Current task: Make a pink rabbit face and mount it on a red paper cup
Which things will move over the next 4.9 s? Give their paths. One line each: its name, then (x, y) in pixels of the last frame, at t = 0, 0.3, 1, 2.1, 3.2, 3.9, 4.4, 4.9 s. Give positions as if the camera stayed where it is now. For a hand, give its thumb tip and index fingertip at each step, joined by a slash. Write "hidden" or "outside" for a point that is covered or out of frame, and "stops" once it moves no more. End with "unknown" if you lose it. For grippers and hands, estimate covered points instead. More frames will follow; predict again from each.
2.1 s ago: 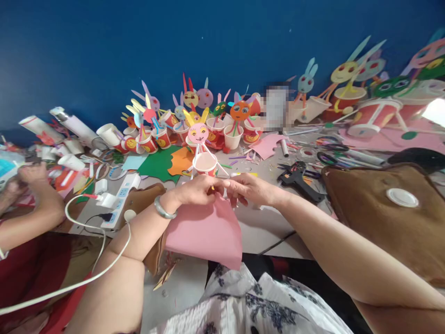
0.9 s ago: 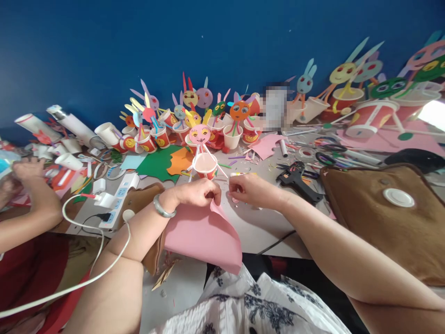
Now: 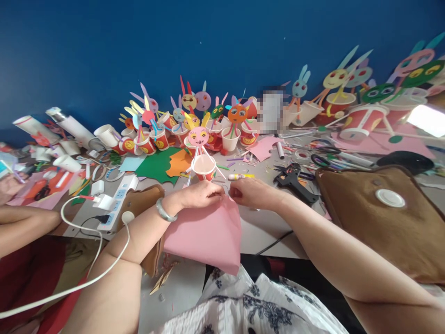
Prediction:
small pink paper cutout: hidden hidden hidden hidden hidden (228, 186) (229, 196) (229, 190)
left hand: (222, 197)/(221, 202) (218, 195)/(215, 201) (217, 193)/(217, 195) (221, 205)/(223, 196) (214, 196)/(219, 199) (232, 192)/(225, 192) (218, 228)/(228, 211) (219, 222)/(220, 204)
right hand: (237, 197)/(233, 198) (236, 196)/(236, 200) (240, 189)/(250, 189) (240, 189)/(243, 191) (240, 189)/(235, 193) (224, 181)/(229, 173) (228, 178)/(232, 180) (236, 186)/(233, 188)

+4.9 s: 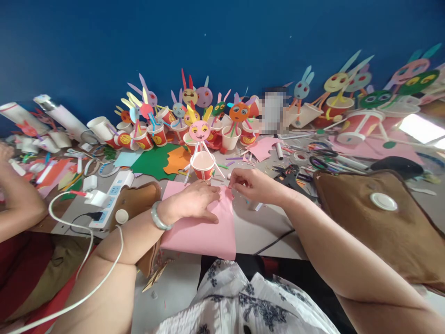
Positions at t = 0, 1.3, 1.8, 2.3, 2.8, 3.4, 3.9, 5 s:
left hand: (217, 221)/(219, 203) (208, 230)/(228, 197) (221, 212)/(225, 208) (228, 190)/(228, 196) (230, 194)/(227, 190) (229, 193)/(227, 193) (227, 189)/(225, 190) (224, 190)/(223, 192)
right hand: (236, 186)/(233, 187) (235, 196)/(231, 197) (234, 186)/(236, 187) (240, 192)/(233, 195) (230, 186)/(234, 192) (229, 190)/(233, 194) (227, 197)/(229, 185) (224, 188)/(232, 194)

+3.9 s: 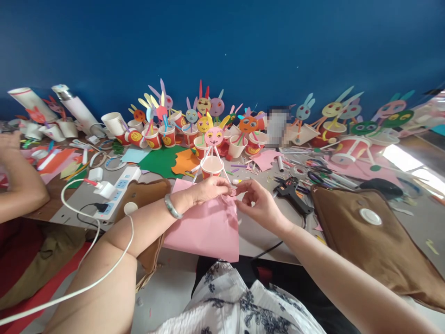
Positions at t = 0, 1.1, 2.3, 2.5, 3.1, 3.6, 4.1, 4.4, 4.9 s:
yellow glue stick: (239, 182) (239, 182) (259, 173) (255, 179) (255, 194) (253, 187) (252, 177) (246, 180) (246, 178)
left hand: (234, 192)/(232, 193) (231, 193)/(229, 195) (237, 194)/(230, 194) (238, 194)/(232, 195) (244, 189)/(229, 193) (238, 195)/(229, 197) (232, 202)/(236, 202) (233, 210)/(241, 204) (237, 214)/(238, 202)
right hand: (235, 199)/(236, 189) (233, 191)/(239, 197) (261, 179)/(256, 171) (256, 182)/(248, 171) (250, 194)/(248, 191) (239, 191)/(242, 181) (243, 188)/(244, 176) (240, 189)/(238, 177) (241, 186)/(238, 174)

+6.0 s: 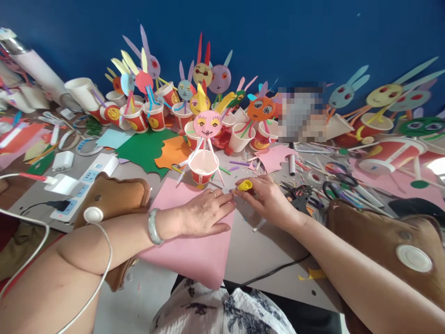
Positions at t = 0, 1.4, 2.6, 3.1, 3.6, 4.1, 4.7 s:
yellow glue stick: (244, 186) (249, 185) (254, 182) (246, 191) (251, 191) stops
right hand: (236, 189)/(237, 189) (241, 186)/(239, 184) (246, 184)/(244, 181) (239, 191)/(236, 187) (242, 193)/(237, 190) stops

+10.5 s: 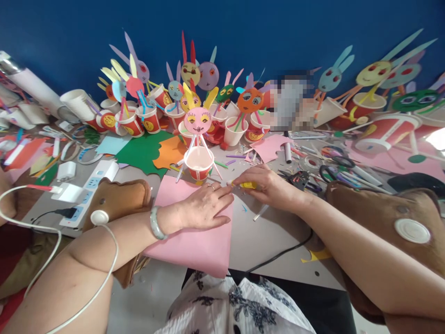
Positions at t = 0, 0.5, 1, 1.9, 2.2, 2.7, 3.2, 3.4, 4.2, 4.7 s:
yellow glue stick: (248, 186) (248, 184) (245, 184) (255, 171) hidden hidden hidden hidden hidden hidden
small pink paper cutout: (232, 185) (233, 185) (231, 184) (229, 184) (228, 184) (226, 183) (225, 181) (227, 181) (223, 191) hidden
left hand: (228, 218)/(228, 205) (228, 218)/(228, 203) (228, 218)/(228, 204) (228, 218)/(226, 204) (226, 214)/(224, 207) (225, 207)/(218, 205) (224, 184)/(218, 184) (229, 187)/(223, 184) (221, 190)/(218, 194) (211, 171)/(212, 176)
right hand: (240, 187)/(232, 185) (242, 187)/(235, 185) (239, 186)/(232, 183) (254, 172)/(253, 168) (237, 180)/(235, 180) (231, 183)/(233, 186) (226, 178)/(226, 182) (226, 179)/(225, 182) (228, 188)/(230, 193) (235, 172)/(239, 177)

